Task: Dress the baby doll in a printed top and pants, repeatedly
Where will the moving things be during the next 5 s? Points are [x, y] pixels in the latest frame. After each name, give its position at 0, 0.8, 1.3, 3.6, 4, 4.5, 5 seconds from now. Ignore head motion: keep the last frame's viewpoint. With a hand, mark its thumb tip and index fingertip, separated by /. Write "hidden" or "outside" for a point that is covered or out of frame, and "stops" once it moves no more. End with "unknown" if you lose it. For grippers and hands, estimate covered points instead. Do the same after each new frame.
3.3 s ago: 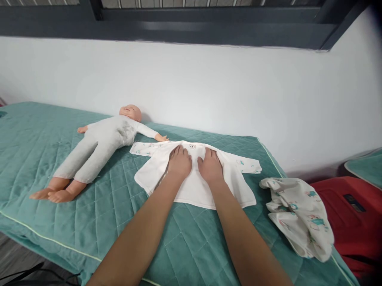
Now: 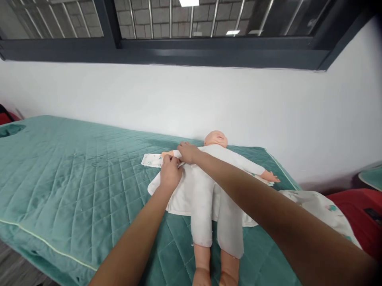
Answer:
baby doll with white cloth body: [215, 176] [233, 187] [229, 184] hidden [205, 180] stops
white printed baby top: [182, 191] [190, 189] [191, 189] [175, 171] [191, 169] [196, 171] [192, 171]
left hand: [179, 166]/[179, 163] [167, 160]/[167, 159] [180, 162]/[179, 163] [180, 145]/[177, 149] [202, 149]/[201, 152] [215, 203]/[218, 193] [184, 204]/[189, 198]
right hand: [178, 159]/[178, 153] [182, 163]/[185, 159] [180, 163]/[183, 158] unknown

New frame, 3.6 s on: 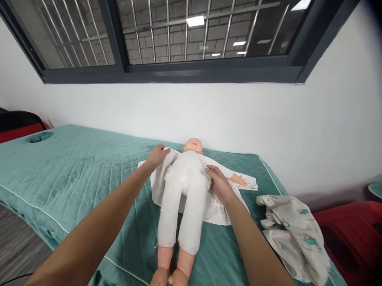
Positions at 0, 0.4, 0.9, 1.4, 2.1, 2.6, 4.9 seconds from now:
white printed baby top: [167, 173] [180, 172] [179, 172] [179, 173] [187, 171] [182, 171] [198, 172]
left hand: [170, 150]/[168, 153] [187, 153]/[187, 156] [185, 196]/[190, 189] [164, 197]/[169, 193] [203, 167]/[198, 159] [228, 179]/[230, 177] [227, 177]/[223, 178]

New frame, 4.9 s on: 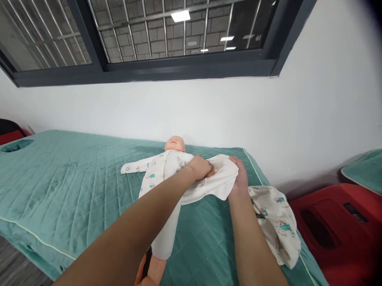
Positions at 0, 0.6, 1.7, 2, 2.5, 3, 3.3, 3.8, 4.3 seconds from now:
white printed baby top: [182, 169] [190, 177] [171, 175] [171, 173] [173, 174] [171, 175] [172, 175] [168, 175] [168, 175]
left hand: [211, 172]/[207, 172] [192, 161]/[191, 162] [144, 172]/[148, 170] [138, 200]/[144, 193] [140, 207]/[144, 196] [134, 208]/[135, 208] [136, 204]/[136, 206] [138, 203]/[135, 208] [133, 205]/[129, 206]
right hand: [228, 157]/[231, 162] [197, 167]/[193, 155] [180, 170]/[179, 161] [176, 178]/[177, 166] [189, 207]/[192, 194] [194, 208]/[194, 196] [184, 209]/[182, 190] [170, 201]/[164, 186] [181, 203]/[177, 195]

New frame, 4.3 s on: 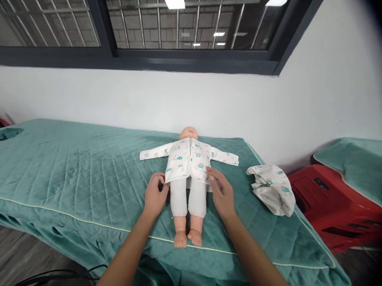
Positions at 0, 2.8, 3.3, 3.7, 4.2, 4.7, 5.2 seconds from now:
white printed baby top: [189, 160] [195, 152] [195, 154] [195, 154] [193, 150] [194, 148] [194, 151]
left hand: [166, 184]/[163, 184] [161, 140]/[165, 140] [147, 143]/[149, 141] [148, 145]/[145, 143] [175, 143]/[176, 138] [191, 165]/[191, 161] [162, 150]/[161, 153]
right hand: [212, 178]/[206, 172] [211, 144]/[204, 148] unknown

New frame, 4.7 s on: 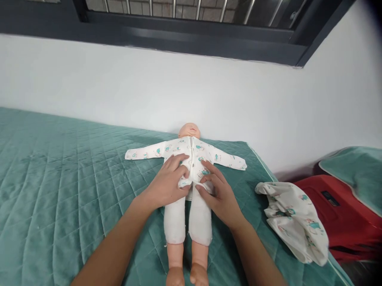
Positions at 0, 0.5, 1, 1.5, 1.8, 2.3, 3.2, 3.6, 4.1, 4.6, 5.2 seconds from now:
white printed baby pants: [295, 220] [295, 220] [295, 220] [275, 224] outside outside hidden hidden outside outside outside
left hand: [186, 185]/[186, 180] [144, 163]/[143, 166] [126, 200]/[124, 194] [176, 242]/[179, 226] [210, 242]/[223, 247] unknown
right hand: [200, 187]/[202, 185] [237, 178]/[238, 182] [261, 240]/[266, 225] [295, 232]/[286, 219] unknown

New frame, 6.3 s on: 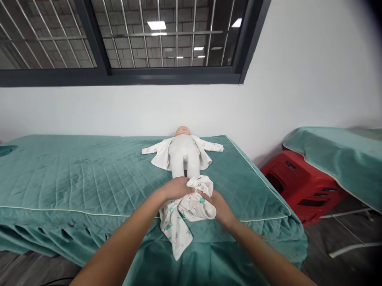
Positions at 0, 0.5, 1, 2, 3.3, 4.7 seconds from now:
white printed baby pants: [187, 209] [192, 186] [189, 170] [183, 171] [179, 172] [187, 178]
left hand: [198, 189]/[198, 188] [196, 163]/[197, 166] [196, 149]/[193, 152] [181, 164]/[183, 158] [177, 154]/[176, 154] [179, 168]/[183, 166]

